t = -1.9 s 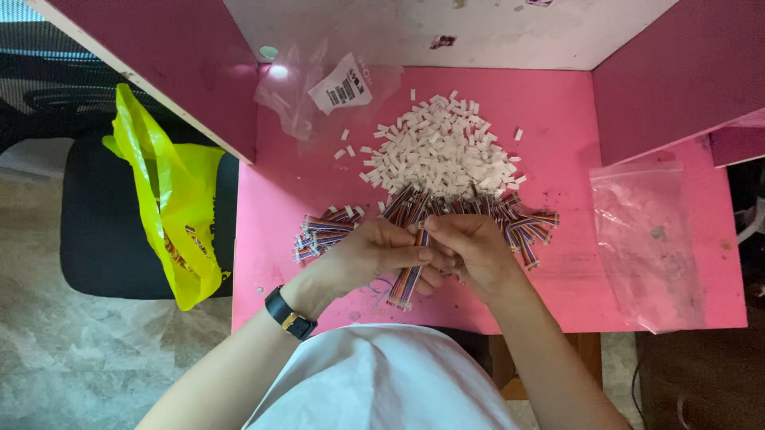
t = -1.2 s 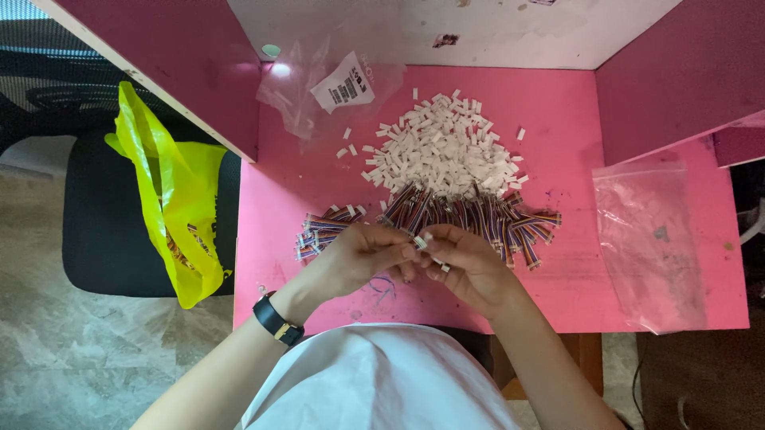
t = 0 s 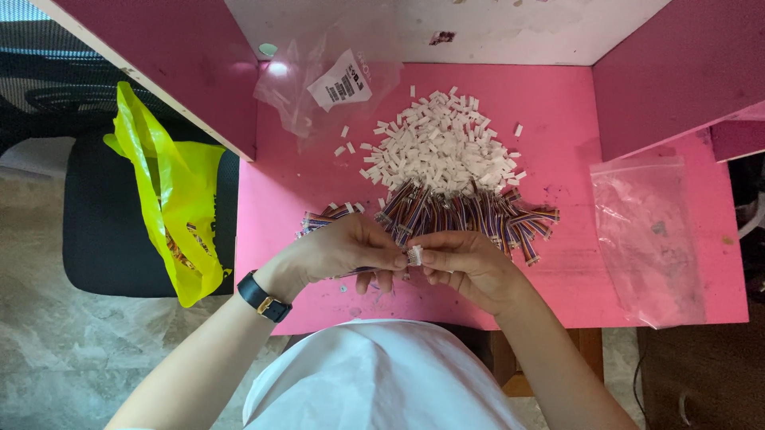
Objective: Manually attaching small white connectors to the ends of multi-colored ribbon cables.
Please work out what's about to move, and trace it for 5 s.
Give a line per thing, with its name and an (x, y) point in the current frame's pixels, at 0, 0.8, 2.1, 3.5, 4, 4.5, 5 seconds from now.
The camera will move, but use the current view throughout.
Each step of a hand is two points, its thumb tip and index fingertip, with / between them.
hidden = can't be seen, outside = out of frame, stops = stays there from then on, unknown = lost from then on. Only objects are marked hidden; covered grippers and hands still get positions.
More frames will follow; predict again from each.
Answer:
multi-colored ribbon cable: (365, 271) (364, 271) (383, 247) hidden hidden hidden hidden
multi-colored ribbon cable: hidden hidden hidden (415, 232) (408, 275) (382, 257) (381, 276)
small white connector: hidden hidden hidden hidden hidden (411, 225) (421, 255)
left hand: (401, 265)/(402, 272) (400, 266)/(403, 266) (391, 254)/(393, 267) (410, 201)/(425, 200) (430, 252)/(437, 262) (403, 233)/(413, 235) (409, 263)/(417, 259)
right hand: (427, 259)/(416, 243) (423, 257)/(415, 241) (404, 259)/(404, 243) (414, 263)/(420, 281) (432, 231)/(429, 235) (435, 245)/(426, 226) (419, 248)/(410, 248)

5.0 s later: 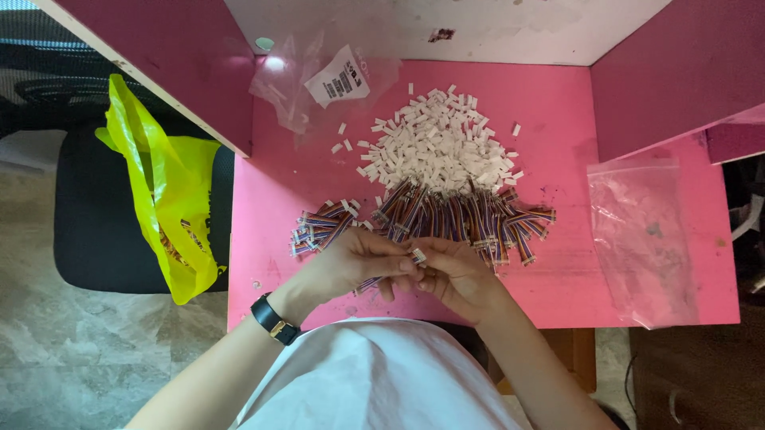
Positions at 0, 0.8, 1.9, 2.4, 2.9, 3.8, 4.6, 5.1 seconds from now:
multi-colored ribbon cable: (378, 277) (358, 277) (361, 272) (370, 269) (387, 247) (384, 246) hidden hidden
multi-colored ribbon cable: hidden hidden hidden hidden hidden hidden (470, 227) (414, 232)
small white connector: (418, 256) (414, 262) (415, 261) (414, 258) (413, 248) (407, 244) hidden hidden
left hand: (406, 265)/(414, 261) (399, 271)/(403, 277) (400, 270)/(402, 275) (403, 268)/(406, 266) (396, 254)/(403, 268) (388, 258)/(383, 273) (405, 243)/(409, 252) (413, 204)/(426, 207)
right hand: (416, 249)/(407, 249) (428, 264)/(413, 254) (431, 267)/(420, 251) (427, 262)/(419, 248) (415, 263)/(413, 247) (407, 259)/(409, 243) (475, 237)/(480, 248) (417, 259)/(418, 263)

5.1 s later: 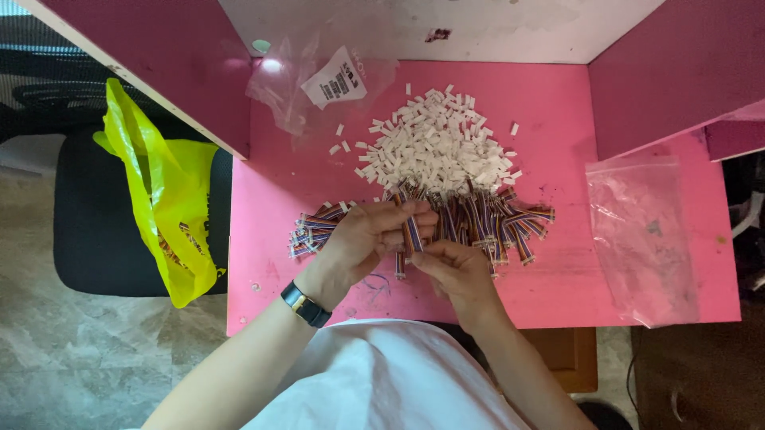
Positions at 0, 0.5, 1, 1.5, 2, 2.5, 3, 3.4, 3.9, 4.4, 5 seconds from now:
multi-colored ribbon cable: (412, 232) (410, 271) (385, 253) (382, 277) (365, 274) (367, 268) (391, 249) (385, 248) (382, 249) (384, 247) hidden
small white connector: hidden hidden (412, 221) (421, 253) (417, 256) (418, 254) (415, 246) (414, 248) (412, 254) (409, 248) hidden
left hand: (411, 203)/(424, 206) (431, 252)/(430, 263) (401, 230)/(410, 232) (407, 267)/(418, 267) (401, 265)/(408, 268) (405, 262)/(408, 266) (403, 258)/(407, 264) (394, 259)/(400, 262) (393, 258)/(398, 268) (394, 255)/(389, 276) (390, 236)/(395, 230)
right hand: (415, 258)/(417, 262) (422, 225)/(422, 238) (436, 234)/(422, 215) (427, 244)/(418, 234) (434, 260)/(420, 246) (430, 258)/(423, 244) (417, 256)/(417, 243) (418, 254)/(416, 241) (411, 263)/(409, 246) (410, 259)/(408, 245) (483, 244)/(488, 243)

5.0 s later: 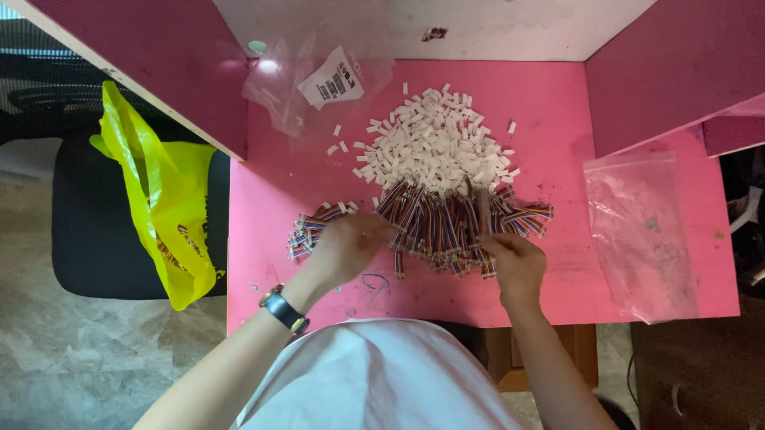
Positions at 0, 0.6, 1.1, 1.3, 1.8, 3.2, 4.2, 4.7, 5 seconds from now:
multi-colored ribbon cable: (484, 215) (406, 244) (412, 247) (397, 257) (384, 275) (368, 277) (394, 249) (389, 246) (383, 248)
small white connector: hidden hidden hidden (428, 223) (423, 245) (420, 256) (419, 244) (415, 245) (408, 247)
left hand: (389, 235)/(395, 229) (414, 210)/(424, 213) (427, 240)/(438, 244) (419, 236)/(427, 238) (411, 257)/(422, 257) (406, 268)/(413, 270) (407, 256)/(414, 262) (403, 256)/(400, 263) (391, 257)/(383, 268)
right hand: (483, 241)/(488, 240) (427, 267)/(420, 261) (436, 214)/(435, 229) (446, 215)/(427, 208) (435, 238)/(417, 229) (431, 259)/(422, 245) (422, 254)/(422, 243) (416, 255)/(415, 243) (408, 259)/(408, 244)

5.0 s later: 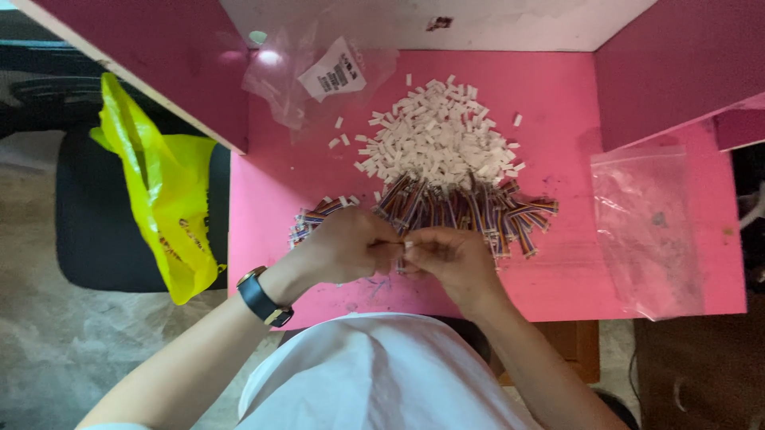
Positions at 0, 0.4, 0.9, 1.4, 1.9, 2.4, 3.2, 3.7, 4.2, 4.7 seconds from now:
multi-colored ribbon cable: (382, 244) (357, 252) (365, 238) hidden hidden hidden hidden hidden hidden hidden
multi-colored ribbon cable: hidden hidden hidden hidden (409, 168) (409, 213) (385, 237) (384, 255) (368, 259) (367, 257)
small white connector: (408, 244) (373, 231) (382, 221) hidden hidden hidden hidden hidden hidden hidden
small white connector: hidden hidden hidden hidden hidden hidden (409, 198) (420, 224) (425, 236) (424, 237)
handful of white connectors: hidden hidden hidden (488, 119) (446, 222) (449, 241) (459, 238) (458, 256) (472, 253) (473, 254)
left hand: (390, 254)/(381, 264) (369, 237)/(369, 242) (356, 234)/(357, 225) (403, 203)/(392, 207) (402, 181)/(413, 183) (414, 198)/(429, 194) (403, 207)/(413, 215) (410, 232)/(419, 241) (410, 243)/(413, 256) (409, 247)/(412, 255)
right hand: (408, 255)/(408, 240) (449, 193)/(446, 191) (436, 127)/(444, 109) (502, 84)/(489, 93) (424, 194)/(421, 204) (413, 250)/(421, 266) (450, 199)/(424, 196) (432, 223)/(414, 217) (440, 241)/(423, 225) (440, 238)/(424, 225)

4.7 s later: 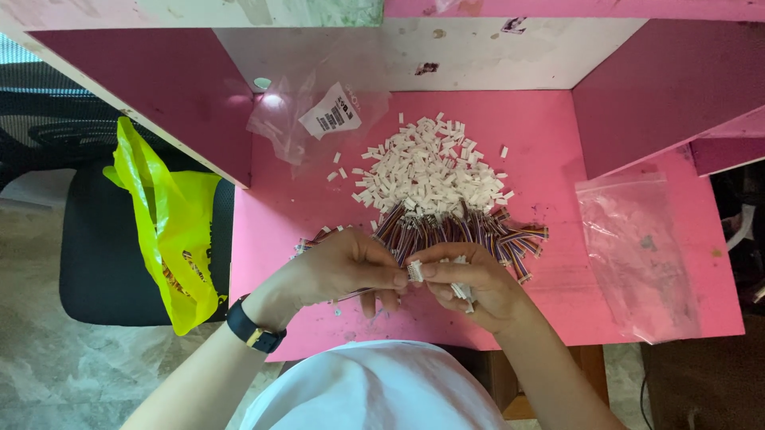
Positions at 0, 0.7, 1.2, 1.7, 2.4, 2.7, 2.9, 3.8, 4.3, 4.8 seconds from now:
multi-colored ribbon cable: (361, 291) (383, 267) (378, 259) (375, 263) hidden hidden hidden hidden hidden hidden
multi-colored ribbon cable: hidden hidden hidden hidden hidden hidden (395, 252) (401, 274) (396, 292) (389, 279)
small white connector: (415, 271) (406, 264) (405, 257) (397, 262) hidden hidden hidden hidden hidden hidden
handful of white connectors: (461, 287) (440, 267) (440, 262) (430, 265) (455, 260) (434, 276) (429, 275) (473, 269) (465, 264) (453, 268)
left hand: (400, 281)/(403, 289) (397, 275)/(396, 283) (388, 268)/(390, 283) (381, 267)/(377, 285) (378, 232)/(371, 225) (391, 232)/(371, 228) (420, 253)/(414, 249) (425, 249)/(413, 270) (421, 266)/(406, 288) (411, 251)/(417, 251)
right hand: (430, 272)/(415, 260) (412, 274)/(411, 261) (408, 268)/(409, 257) (398, 273)/(398, 262) (446, 225)/(433, 233) (421, 243)/(414, 253) (414, 247)/(409, 255) (444, 239)/(435, 252) (425, 246)/(415, 248) (427, 237)/(421, 239)

